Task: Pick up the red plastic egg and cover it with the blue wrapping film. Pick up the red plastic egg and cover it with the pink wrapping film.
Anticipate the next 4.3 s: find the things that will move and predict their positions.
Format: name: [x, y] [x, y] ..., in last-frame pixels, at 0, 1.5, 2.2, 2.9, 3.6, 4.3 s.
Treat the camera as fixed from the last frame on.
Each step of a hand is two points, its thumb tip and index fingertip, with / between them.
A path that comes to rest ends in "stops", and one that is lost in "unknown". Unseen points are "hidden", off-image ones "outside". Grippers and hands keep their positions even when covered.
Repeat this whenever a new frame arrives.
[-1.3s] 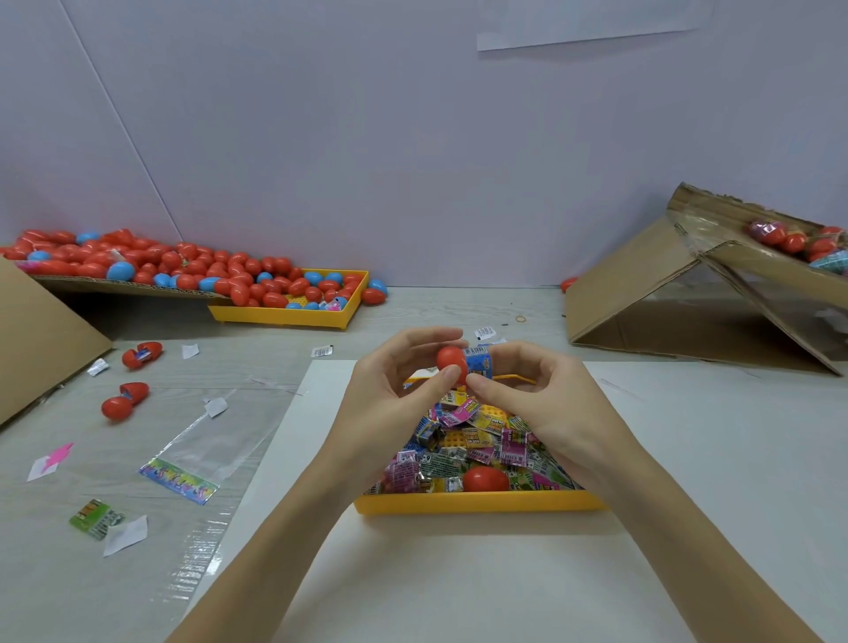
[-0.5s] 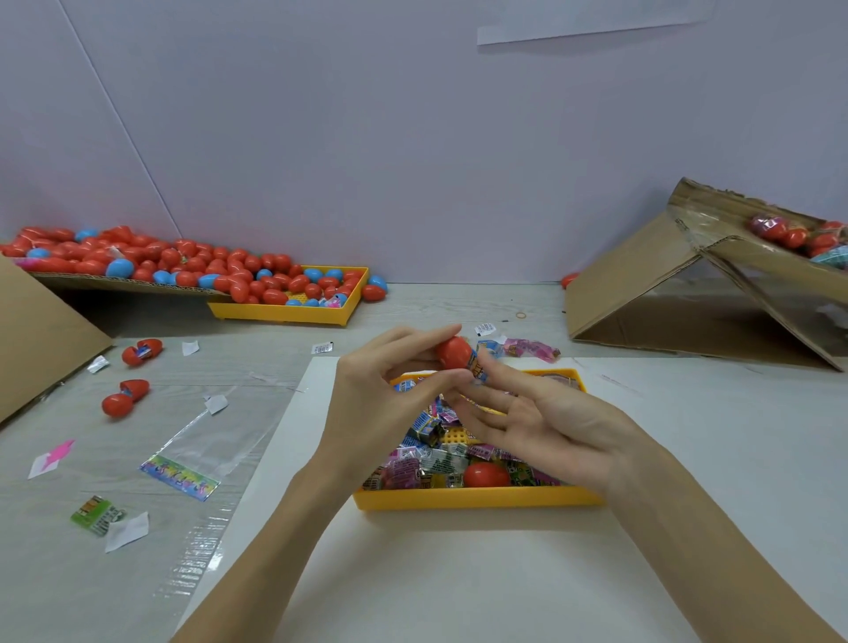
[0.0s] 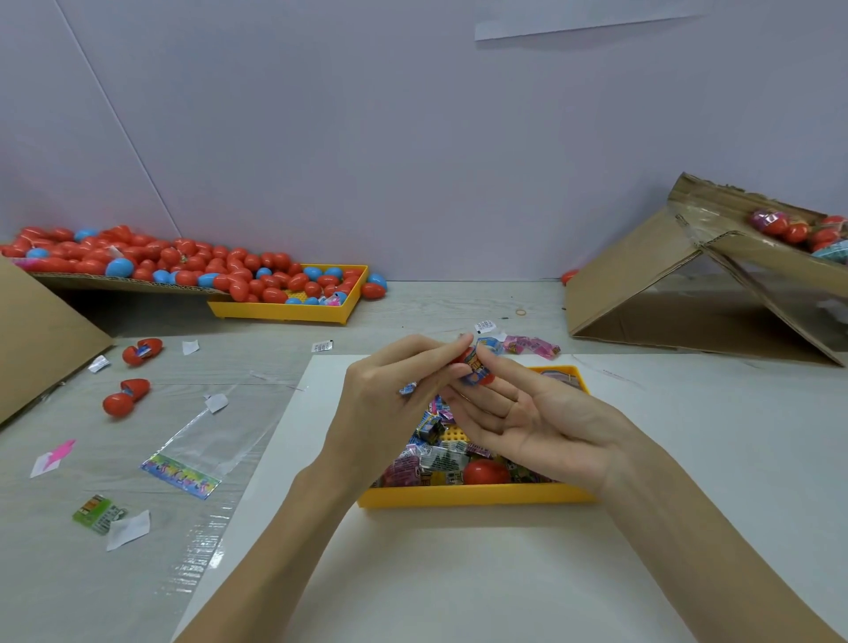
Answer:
red plastic egg: hidden hidden hidden [430, 340] [413, 374] [447, 363]
left hand: [453, 364]/[459, 325] [327, 289]/[324, 296] [326, 267]/[320, 260] [424, 335]/[439, 318] [455, 359]/[454, 375] [462, 367]/[466, 348]
right hand: [471, 354]/[446, 365] [488, 357]/[460, 356] [498, 358]/[474, 355] [466, 400]/[463, 399] [449, 378]/[466, 384] [495, 342]/[492, 350]

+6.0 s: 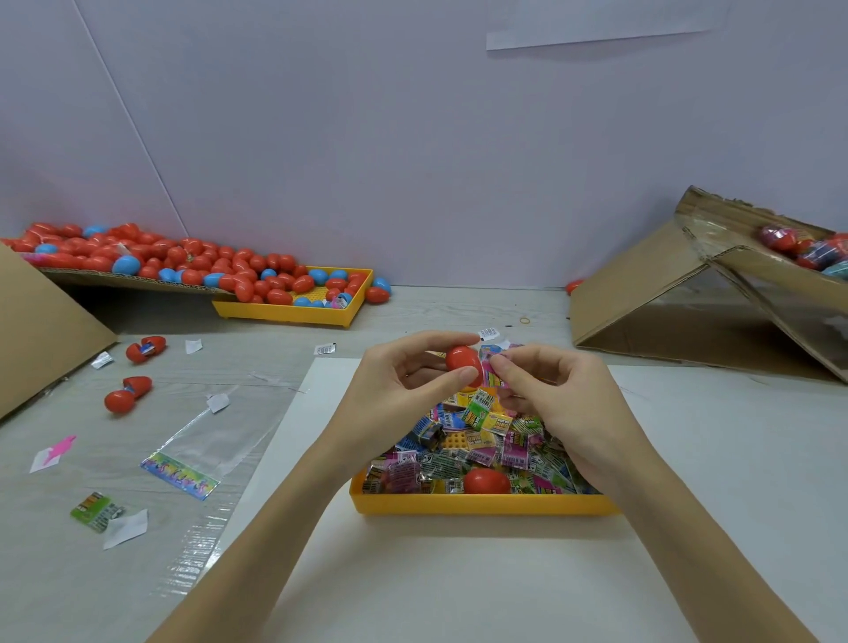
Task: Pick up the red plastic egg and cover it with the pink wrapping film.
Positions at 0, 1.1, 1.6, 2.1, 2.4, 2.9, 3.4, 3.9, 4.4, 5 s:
red plastic egg: [464, 365] [475, 368] [472, 369] [471, 370] [471, 366] [474, 374] [475, 376] [484, 370] [482, 364] [487, 373]
left hand: [473, 368]/[475, 331] [475, 363]/[484, 336] [473, 364]/[481, 341] [475, 368]/[482, 339] [471, 359]/[480, 335] [473, 363]/[485, 341] [475, 367]/[486, 341] [495, 392]/[486, 338] [475, 380]/[474, 336] [477, 380]/[476, 341]
right hand: [494, 358]/[489, 361] [501, 349]/[482, 360] [496, 348]/[484, 360] [500, 345]/[489, 365] [501, 340]/[488, 384] [500, 342]/[488, 388] [501, 343]/[487, 383] [500, 343]/[487, 387] [492, 345]/[472, 377] [486, 346]/[464, 382]

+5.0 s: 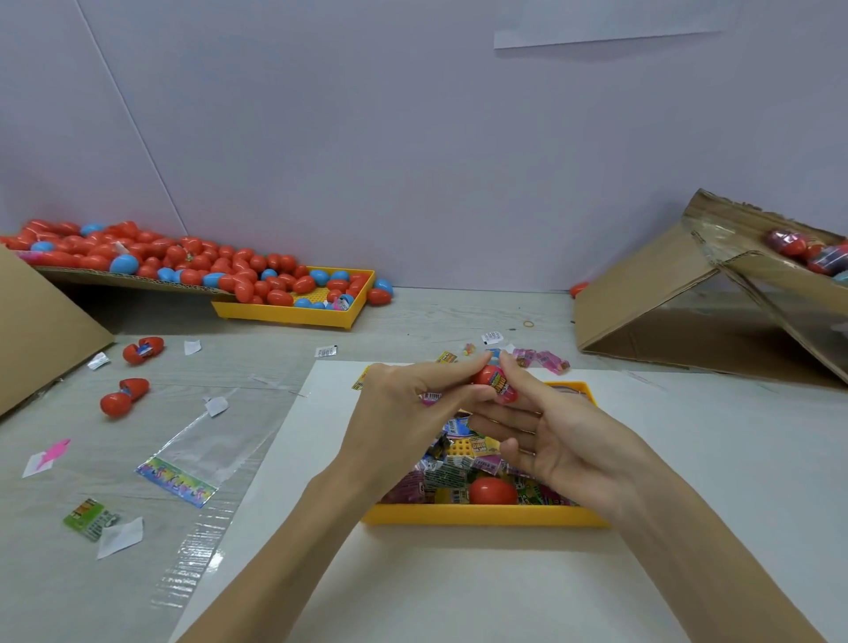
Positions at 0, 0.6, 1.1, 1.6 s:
red plastic egg: [494, 381] [492, 381] [719, 201] hidden
pink wrapping film: [501, 383] [488, 378] [716, 194] hidden
left hand: [483, 387]/[483, 347] [467, 385]/[476, 343] [432, 339]/[447, 336] [434, 366]/[440, 360]
right hand: [494, 353]/[471, 389] [483, 362]/[460, 386] [683, 224]/[630, 236] [563, 349]/[538, 347]

